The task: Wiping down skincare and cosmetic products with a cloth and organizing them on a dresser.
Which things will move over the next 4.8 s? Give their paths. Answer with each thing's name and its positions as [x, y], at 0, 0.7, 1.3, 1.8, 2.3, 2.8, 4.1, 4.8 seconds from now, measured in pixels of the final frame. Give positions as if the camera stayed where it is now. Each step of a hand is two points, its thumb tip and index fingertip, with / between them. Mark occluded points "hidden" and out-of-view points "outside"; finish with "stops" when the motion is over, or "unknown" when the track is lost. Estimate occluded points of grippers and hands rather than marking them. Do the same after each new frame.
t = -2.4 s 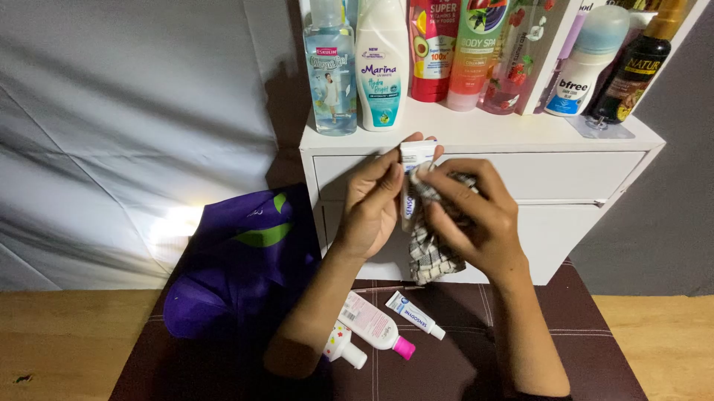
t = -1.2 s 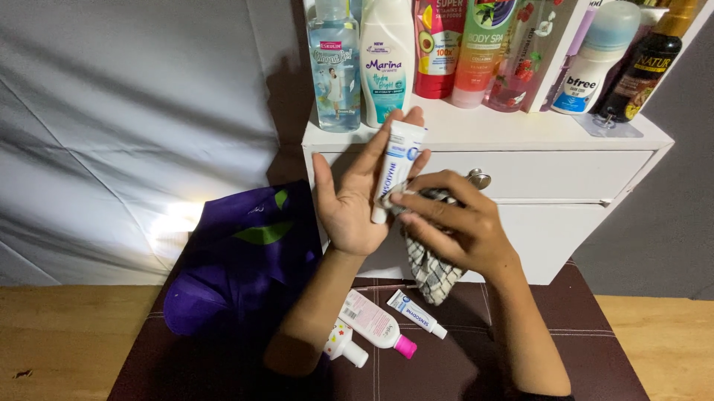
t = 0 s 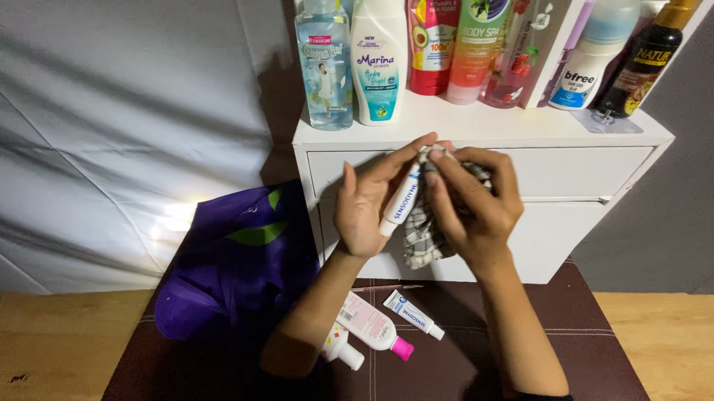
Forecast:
white Sensodyne toothpaste tube: [406, 194] [391, 177] [362, 161] [387, 181] [370, 165] [385, 184] [379, 164] [368, 162]
black and white checkered cloth: [427, 221] [412, 228] [406, 250] [415, 216] [399, 248] [412, 219] [403, 243] [393, 244]
left hand: [337, 161]/[431, 137] [310, 149]/[406, 128] [279, 145]/[359, 97] [321, 150]/[408, 132] [295, 148]/[373, 112] [323, 164]/[409, 130] [320, 157]/[377, 116] [309, 161]/[360, 102]
right hand: [434, 174]/[441, 153] [398, 191]/[399, 173] [370, 226]/[358, 208] [412, 166]/[418, 141] [370, 217]/[357, 196] [409, 172]/[415, 147] [377, 209]/[369, 189] [363, 215]/[356, 193]

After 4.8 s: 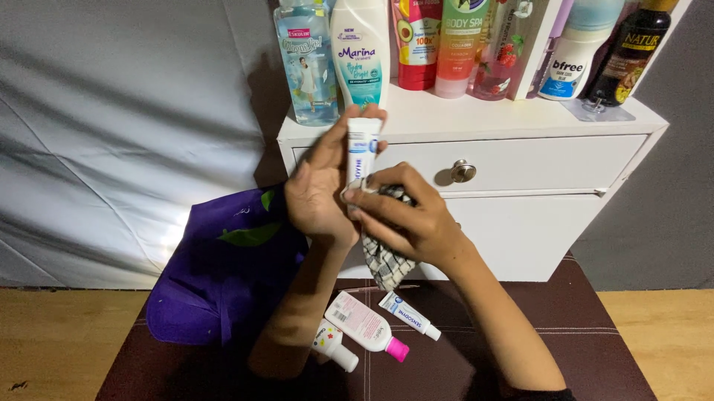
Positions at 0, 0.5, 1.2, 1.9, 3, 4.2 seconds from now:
white Sensodyne toothpaste tube: [360, 164] [397, 195] [355, 163] [388, 192] [388, 196] [376, 203]
black and white checkered cloth: [387, 245] [419, 224] [387, 254] [409, 221] [406, 224] [392, 232]
left hand: [302, 164]/[352, 105] [368, 191]/[420, 138] [295, 161]/[344, 103] [357, 185]/[414, 135] [364, 200]/[416, 139] [346, 201]/[413, 148]
right hand: [358, 216]/[350, 195] [416, 170]/[423, 153] [354, 226]/[345, 208] [416, 169]/[424, 152] [418, 166]/[426, 153] [406, 178]/[416, 167]

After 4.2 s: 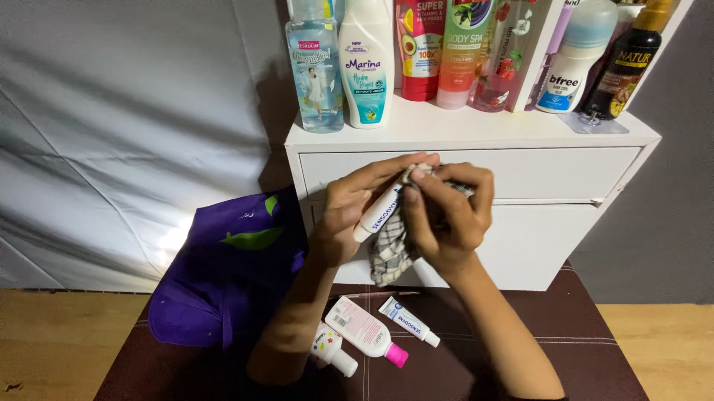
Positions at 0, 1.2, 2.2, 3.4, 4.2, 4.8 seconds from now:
white Sensodyne toothpaste tube: [382, 207] [390, 191] [387, 188] [368, 170] [399, 205] [380, 175]
black and white checkered cloth: [396, 236] [404, 234] [397, 236] [370, 255] [404, 236] [381, 249]
left hand: [354, 205]/[418, 155] [348, 181]/[413, 142] [350, 181]/[405, 141] [331, 179]/[371, 128] [380, 208]/[428, 155] [331, 184]/[385, 134]
right hand: [410, 184]/[421, 173] [411, 179]/[417, 162] [404, 181]/[409, 168] [367, 211]/[371, 200] [428, 177]/[434, 168] [368, 219]/[367, 207]

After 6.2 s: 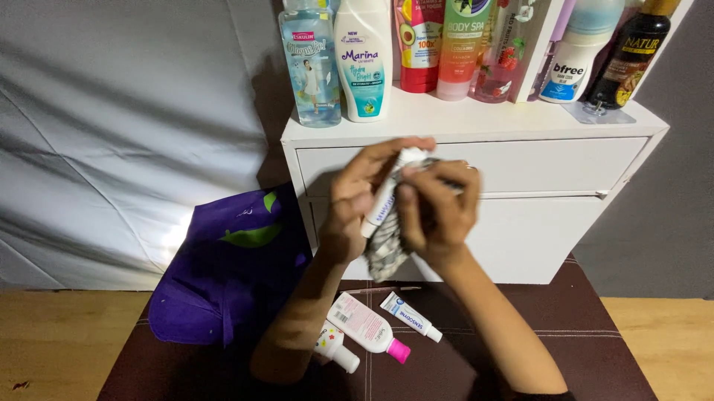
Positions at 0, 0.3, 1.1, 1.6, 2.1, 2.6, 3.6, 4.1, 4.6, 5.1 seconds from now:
white Sensodyne toothpaste tube: [387, 194] [332, 166] [367, 171] [387, 176] [396, 171] [368, 170] [358, 169] [422, 165] [420, 188] [415, 196]
black and white checkered cloth: [388, 234] [355, 265] [369, 259] [381, 254] [382, 248] [373, 264] [376, 272] [421, 234] [429, 240] [439, 241]
left hand: [364, 201]/[411, 147] [286, 173]/[320, 108] [334, 182]/[370, 128] [352, 191]/[397, 139] [378, 201]/[405, 135] [338, 192]/[371, 120] [324, 187]/[349, 111] [422, 181]/[429, 148] [404, 172]/[423, 140] [411, 176]/[421, 137]
right hand: [405, 182]/[412, 172] [334, 232]/[330, 215] [362, 207]/[364, 197] [371, 209]/[373, 196] [394, 189]/[399, 179] [355, 219]/[356, 209] [352, 223]/[351, 210] [442, 161]/[449, 149] [462, 164]/[457, 152] [447, 149]/[424, 158]

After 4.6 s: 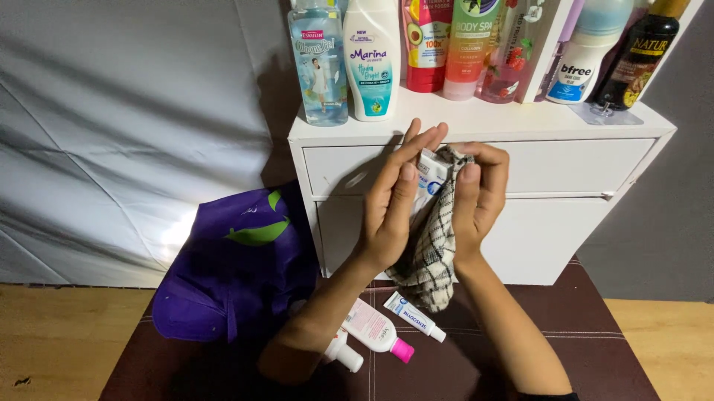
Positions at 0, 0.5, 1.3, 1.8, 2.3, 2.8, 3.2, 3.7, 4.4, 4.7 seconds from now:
white Sensodyne toothpaste tube: [427, 187] [422, 195] [361, 191] [436, 205] [370, 194] [430, 193] [389, 191] [400, 191] [361, 195] [359, 194]
black and white checkered cloth: [435, 239] [444, 240] [404, 271] [443, 268] [394, 272] [429, 258] [398, 267] [399, 258] [378, 269] [378, 270]
left hand: [411, 171]/[431, 139] [419, 175]/[429, 137] [336, 162]/[354, 133] [430, 201]/[449, 166] [356, 171]/[363, 136] [425, 193]/[434, 160] [380, 175]/[391, 136] [382, 178]/[409, 141] [338, 169]/[360, 136] [332, 171]/[348, 134]
right hand: [468, 163]/[463, 152] [454, 149]/[430, 157] [375, 201]/[373, 199] [441, 171]/[443, 173] [382, 192]/[382, 196] [441, 174]/[436, 174] [399, 186]/[395, 186] [409, 186]/[410, 187] [385, 200]/[386, 199] [382, 205]/[383, 201]

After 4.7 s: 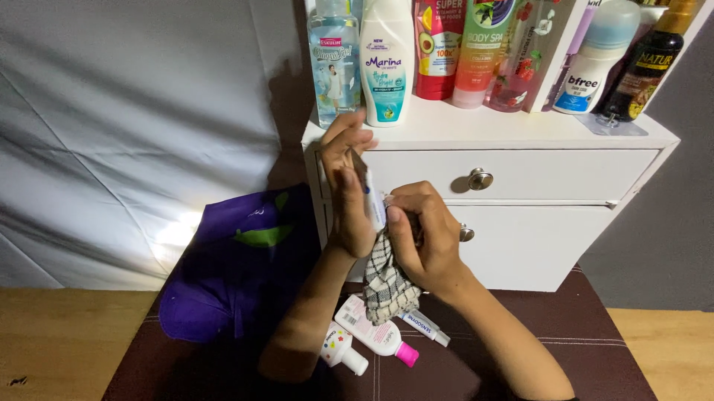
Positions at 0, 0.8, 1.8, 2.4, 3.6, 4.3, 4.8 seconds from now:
white Sensodyne toothpaste tube: [373, 196] [430, 184] [533, 119] [539, 123] [540, 116] [551, 115] [551, 130]
black and white checkered cloth: [388, 272] [451, 253] [625, 219] [619, 220] [615, 224] stops
left hand: [347, 173]/[363, 136] [436, 196]/[425, 169] [498, 95]/[495, 104] [504, 114]/[482, 116] [513, 121]/[517, 101] [519, 118]/[526, 102] [432, 231]/[440, 222]
right hand: [393, 207]/[395, 203] [458, 178]/[459, 178] [699, 144]/[684, 157] [683, 141]/[669, 154] [683, 146]/[669, 155] [686, 146]/[671, 155] [674, 160]/[665, 170]

